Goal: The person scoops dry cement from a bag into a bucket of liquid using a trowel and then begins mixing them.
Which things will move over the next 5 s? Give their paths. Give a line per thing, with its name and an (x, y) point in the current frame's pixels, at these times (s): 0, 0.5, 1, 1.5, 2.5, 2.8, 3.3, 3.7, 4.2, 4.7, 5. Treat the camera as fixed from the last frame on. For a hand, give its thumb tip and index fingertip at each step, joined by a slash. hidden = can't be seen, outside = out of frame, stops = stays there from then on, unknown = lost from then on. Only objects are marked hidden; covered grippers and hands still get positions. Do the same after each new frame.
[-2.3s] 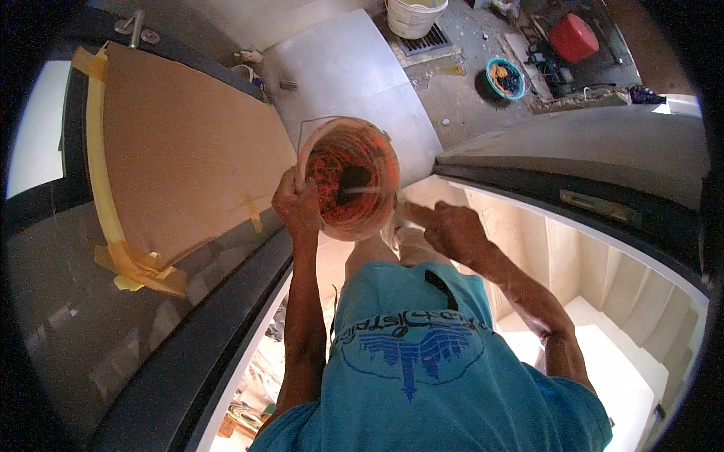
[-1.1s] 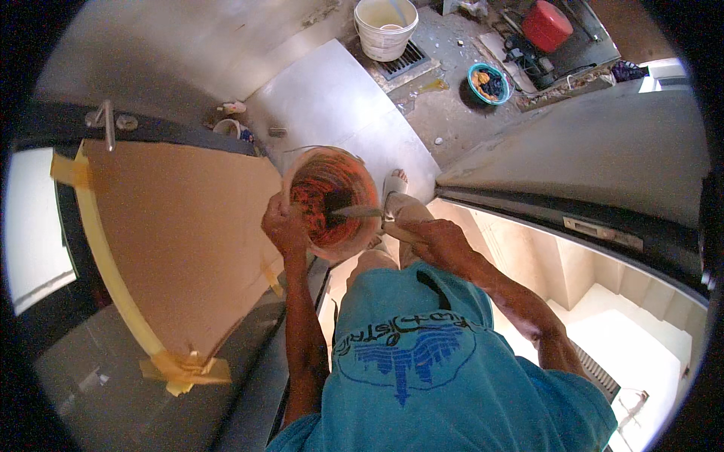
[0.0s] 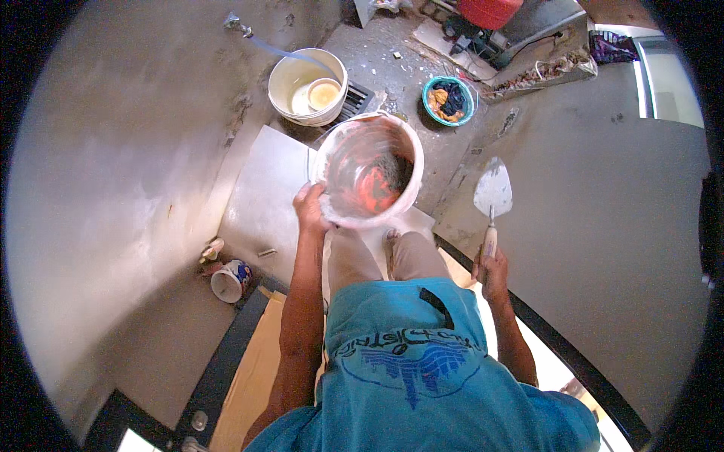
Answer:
cement-stained orange bucket: (369, 172) (393, 162) (393, 159) (392, 169) (387, 116) (390, 112) (416, 130) (401, 147) (388, 130) (366, 130) (348, 137)
metal trowel with wooden handle: (492, 203) (479, 214) (478, 213) (464, 236) (467, 262) (467, 259) (466, 242) (477, 182) (445, 141) (427, 134) (373, 140)
left hand: (322, 181)/(326, 173) (350, 158)/(350, 154) (357, 172)/(357, 166) (361, 193)/(362, 189) (384, 141)/(383, 140) (391, 136)/(388, 136) (389, 137)/(392, 142) (368, 140)/(364, 141) (354, 119)/(348, 123) (339, 133)/(329, 136) (329, 152)/(317, 153)
right hand: (482, 257)/(480, 251) (469, 257)/(468, 257) (474, 255)/(473, 253) (465, 275)/(462, 274) (469, 289)/(469, 297) (468, 288)/(469, 293) (468, 272)/(466, 276) (476, 221)/(475, 218) (447, 179)/(444, 172) (451, 179)/(447, 166) (399, 164)/(396, 155)

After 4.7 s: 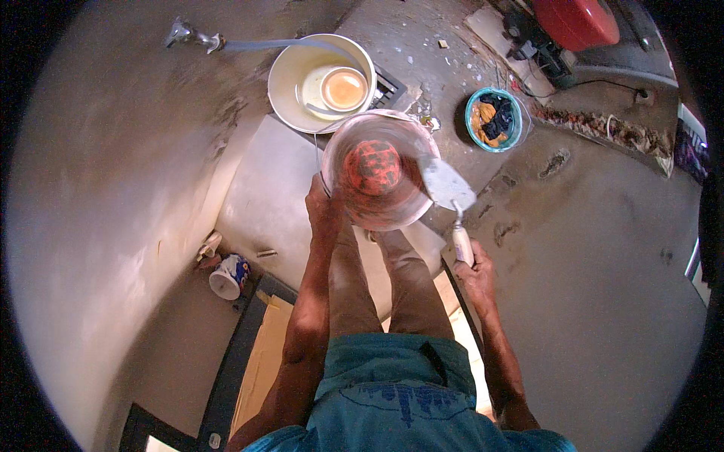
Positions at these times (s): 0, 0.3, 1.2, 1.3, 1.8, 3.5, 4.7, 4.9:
cement-stained orange bucket: (379, 169) (356, 167) (257, 184) (246, 187) (253, 216) (294, 191) stops
metal trowel with wooden handle: (451, 195) (383, 190) (272, 193) (262, 196) (272, 212) (282, 178) (262, 166) (264, 148)
left hand: (341, 179)/(331, 175) (330, 192)/(317, 185) (273, 225)/(268, 215) (270, 229)/(265, 218) (265, 237)/(265, 237) (311, 165)/(313, 166) (292, 156)/(298, 158) (296, 145)/(302, 147)
right hand: (459, 262)/(461, 244) (406, 234)/(407, 212) (280, 211)/(289, 201) (269, 218)/(278, 207) (324, 231)/(312, 213) (351, 87)/(334, 82) (335, 71)/(333, 68) (348, 73)/(350, 70)

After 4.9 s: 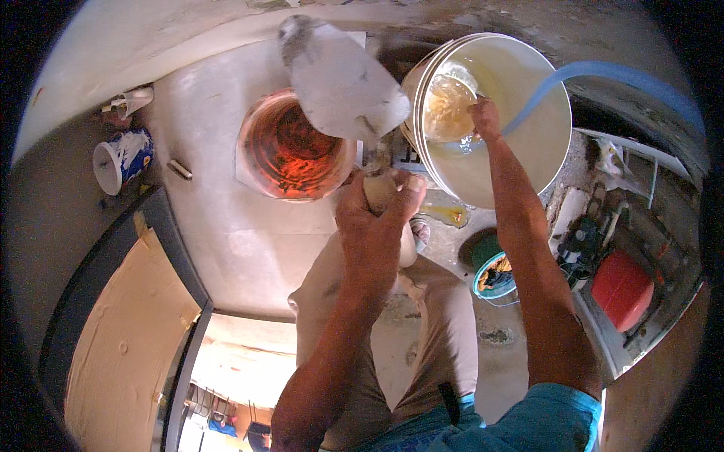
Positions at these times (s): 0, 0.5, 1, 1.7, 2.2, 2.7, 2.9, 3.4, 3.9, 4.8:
metal trowel with wooden handle: (353, 99) (401, 104) (382, 105) (312, 122) (301, 120) (270, 135) (232, 156) (282, 123) (303, 116) (351, 103)
small cream plastic bowl: (449, 108) (468, 111) (477, 127) (334, 138) (311, 129) (288, 143) (392, 123) (472, 106) (455, 109) (488, 120)
left hand: (417, 180)/(409, 180) (438, 196)/(426, 185) (432, 208)/(425, 194) (377, 212)/(372, 195) (368, 202)/(366, 199) (350, 195)/(348, 195) (310, 195)/(321, 193) (354, 174)/(354, 178) (372, 181)/(370, 191) (401, 190)/(392, 194)
right hand: (468, 104)/(469, 103) (492, 112)/(489, 118) (513, 128)/(505, 125) (365, 123)/(365, 104) (332, 135)/(335, 117) (347, 120)/(325, 85) (453, 133)/(443, 87) (500, 119)/(505, 107) (474, 106)/(479, 101) (513, 127)/(509, 118)

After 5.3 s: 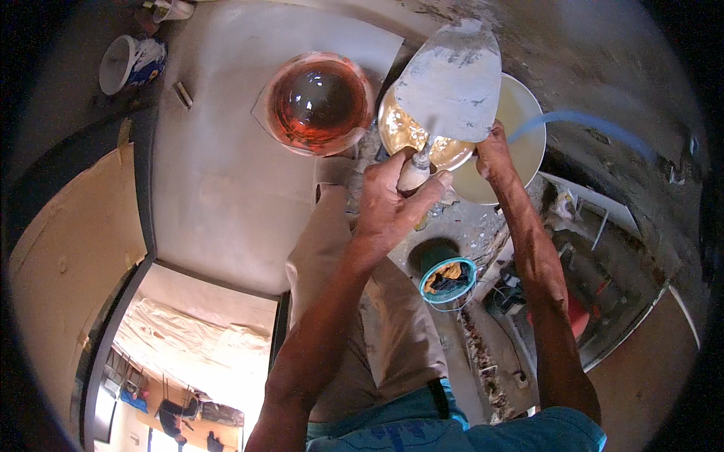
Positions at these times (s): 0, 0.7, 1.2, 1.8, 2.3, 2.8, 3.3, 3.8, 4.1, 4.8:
metal trowel with wooden handle: (448, 97) (432, 78) (428, 75) (403, 72) (384, 84) (380, 72) (390, 74) (367, 74) (371, 70) (382, 71)
small cream plastic bowl: (416, 133) (365, 94) (359, 85) (484, 124) (470, 140) (457, 130) (481, 138) (405, 116) (353, 101) (342, 89)
left hand: (445, 181)/(433, 164) (442, 162)/(427, 153) (441, 156)/(425, 153) (433, 144)/(421, 150) (416, 141)/(406, 150) (410, 138)/(399, 148) (419, 141)/(405, 141) (408, 148)/(399, 148) (409, 143)/(399, 147) (415, 144)/(406, 146)
right hand: (464, 125)/(460, 114) (383, 104)/(386, 81) (407, 101)/(406, 83) (504, 145)/(509, 133) (485, 143)/(495, 137) (474, 139)/(470, 134) (508, 153)/(507, 140) (435, 113)/(428, 91) (387, 93)/(393, 72) (408, 91)/(408, 57)

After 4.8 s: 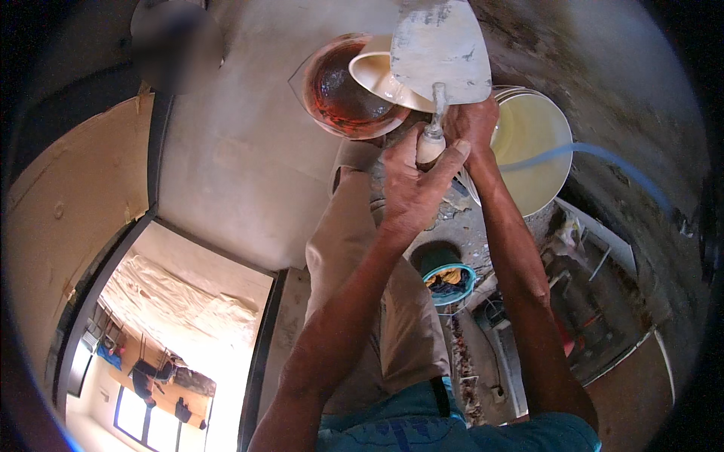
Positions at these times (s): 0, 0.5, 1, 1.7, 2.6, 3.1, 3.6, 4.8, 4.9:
cement-stained orange bucket: (346, 93) (346, 93) (346, 93) (355, 91) (325, 107) (219, 258) (219, 292) (230, 333) (231, 334)
metal trowel with wooden handle: (440, 68) (429, 74) (440, 91) (471, 321) (471, 310) (478, 295) (486, 279) (206, 74) (188, 90)
small cream plastic bowl: (382, 77) (508, 152) (485, 131) (485, 131) (485, 131) (485, 131) (485, 131) hidden hidden
left hand: (460, 145)/(449, 145) (460, 141)/(447, 144) (472, 148)/(471, 152) (308, 85)/(284, 84) (297, 113)/(304, 125) (180, 271)/(192, 278) (198, 304)/(204, 309) (225, 353)/(226, 353) (225, 354)/(229, 355)
right hand: (451, 92)/(458, 60) (524, 178)/(529, 166) (449, 187)/(449, 153) (458, 352)/(457, 351) (459, 339)/(456, 332) (472, 304)/(470, 297) (483, 269)/(485, 258) (222, 85)/(227, 68) (199, 103)/(204, 85)

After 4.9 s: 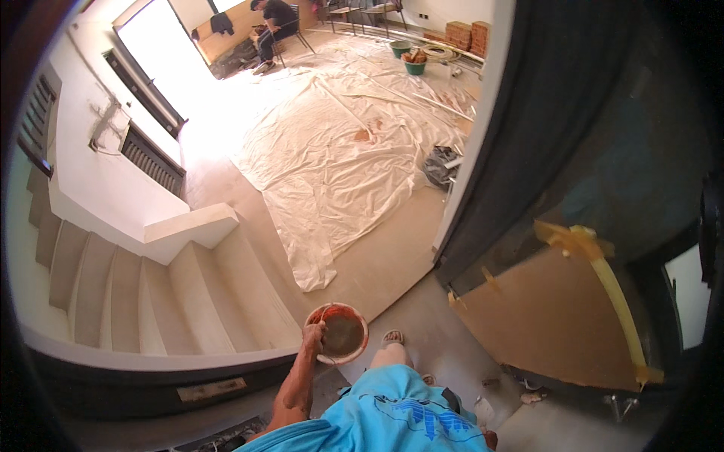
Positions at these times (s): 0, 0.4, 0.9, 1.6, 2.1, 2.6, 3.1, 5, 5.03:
cement-stained orange bucket: (337, 333) (322, 320) (305, 296) (261, 259) (247, 201) (245, 160) (243, 150) (205, 99) (205, 99)
left hand: (324, 322)/(324, 328) (310, 312)/(311, 315) (288, 307)/(290, 312) (247, 272)/(251, 278) (232, 213)/(234, 218) (228, 174)/(230, 176) (235, 162)/(236, 163) (198, 107)/(199, 106) (197, 106)/(198, 106)
right hand: (476, 421)/(480, 419) (468, 386)/(472, 383) (442, 336)/(447, 333) (409, 278)/(415, 277) (372, 226)/(379, 226) (369, 166)/(374, 168) (352, 136)/(357, 137) (257, 76)/(261, 78) (257, 76)/(261, 78)

